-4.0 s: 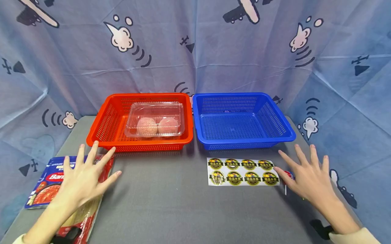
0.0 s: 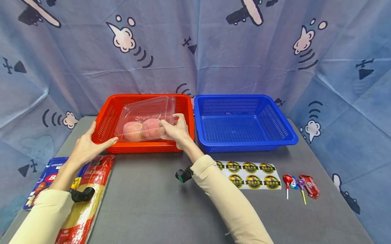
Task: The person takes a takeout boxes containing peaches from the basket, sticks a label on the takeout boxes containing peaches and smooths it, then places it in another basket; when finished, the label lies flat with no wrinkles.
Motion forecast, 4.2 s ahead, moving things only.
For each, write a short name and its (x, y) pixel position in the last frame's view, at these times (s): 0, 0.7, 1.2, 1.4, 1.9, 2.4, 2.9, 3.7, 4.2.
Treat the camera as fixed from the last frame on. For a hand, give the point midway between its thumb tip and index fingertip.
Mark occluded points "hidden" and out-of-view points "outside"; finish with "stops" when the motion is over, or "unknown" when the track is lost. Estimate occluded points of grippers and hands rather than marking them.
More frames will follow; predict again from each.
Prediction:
clear plastic takeout box of peaches: (146, 120) (161, 116) (159, 155) (158, 169) (167, 182) stops
right hand: (173, 119) (197, 119) (205, 156) (204, 169) (208, 184) (209, 188) (208, 187) (207, 185) (221, 174)

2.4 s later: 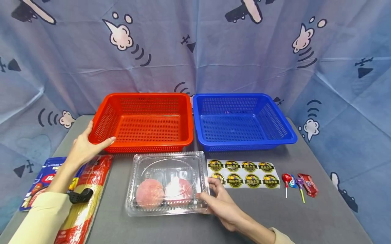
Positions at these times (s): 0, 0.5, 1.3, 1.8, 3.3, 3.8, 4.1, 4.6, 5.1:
left hand: (109, 128) (109, 128) (109, 128) (109, 130) (156, 173) unknown
right hand: (208, 187) (207, 187) (206, 185) (220, 174) (220, 181) stops

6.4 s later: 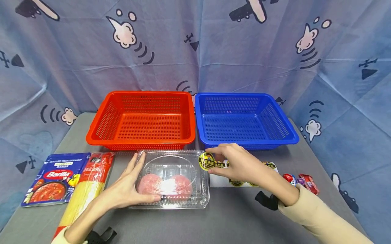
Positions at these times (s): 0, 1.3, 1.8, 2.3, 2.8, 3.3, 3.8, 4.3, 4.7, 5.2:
round black and gold label sticker: (207, 161) (166, 171) (165, 170) (166, 170) stops
left hand: (159, 172) (159, 172) (159, 172) (168, 183) (168, 187) stops
right hand: (213, 162) (174, 173) (168, 175) (167, 175) (167, 174) (174, 173) (183, 175) (177, 173) (181, 178) (184, 182)

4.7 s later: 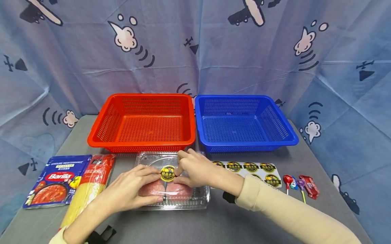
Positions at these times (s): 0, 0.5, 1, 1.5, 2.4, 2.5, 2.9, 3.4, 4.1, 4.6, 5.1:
clear plastic takeout box of peaches: (169, 181) (169, 181) (169, 181) (169, 181) (171, 182) (172, 182) (180, 180) (200, 130) (231, 110) (235, 122) (236, 123)
round black and gold label sticker: (169, 174) (168, 173) (168, 173) (168, 173) (169, 173) (170, 173) (177, 171) (197, 121) (230, 101) (240, 117) (237, 118)
left hand: (169, 188) (169, 188) (170, 186) (147, 167) (147, 174) (147, 175) (154, 172) (173, 129) (213, 105) (224, 115) (223, 120)
right hand: (181, 179) (184, 183) (189, 183) (247, 142) (291, 136) stops

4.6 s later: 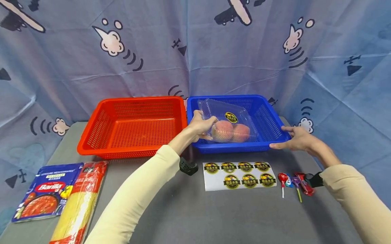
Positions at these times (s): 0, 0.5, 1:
left hand: (215, 116) (215, 121) (218, 130)

